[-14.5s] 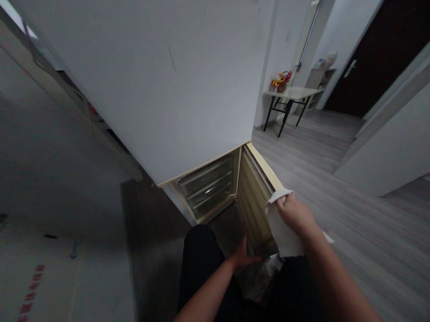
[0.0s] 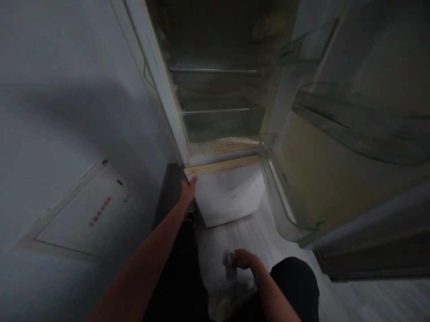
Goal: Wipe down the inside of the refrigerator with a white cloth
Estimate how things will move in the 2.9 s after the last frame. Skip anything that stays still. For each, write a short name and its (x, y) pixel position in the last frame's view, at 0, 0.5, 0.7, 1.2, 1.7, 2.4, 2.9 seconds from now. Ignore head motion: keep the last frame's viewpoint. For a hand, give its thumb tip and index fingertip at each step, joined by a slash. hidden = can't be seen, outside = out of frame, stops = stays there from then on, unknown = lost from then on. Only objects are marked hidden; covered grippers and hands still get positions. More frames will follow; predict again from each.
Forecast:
white cloth: (230, 263) (230, 262) (230, 262) (230, 259) (233, 241) (290, 245) (361, 266)
small white freezer door: hidden hidden (230, 192) (229, 190) (243, 207) (270, 218) (294, 234)
right hand: (235, 267)/(233, 264) (235, 264)/(233, 262) (235, 264)/(233, 262) (234, 264)/(231, 261) (238, 243)/(235, 235) (281, 241)/(279, 244) (351, 262)/(343, 255)

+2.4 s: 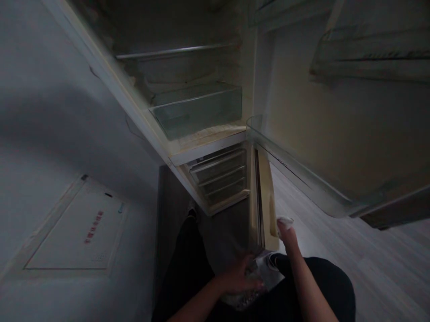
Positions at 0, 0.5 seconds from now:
white cloth: (285, 224) (351, 232)
small white freezer door: (263, 201) (288, 212)
left hand: (263, 291)/(256, 258) (273, 265)/(273, 236)
right hand: (277, 221)/(275, 224) (342, 229)/(335, 224)

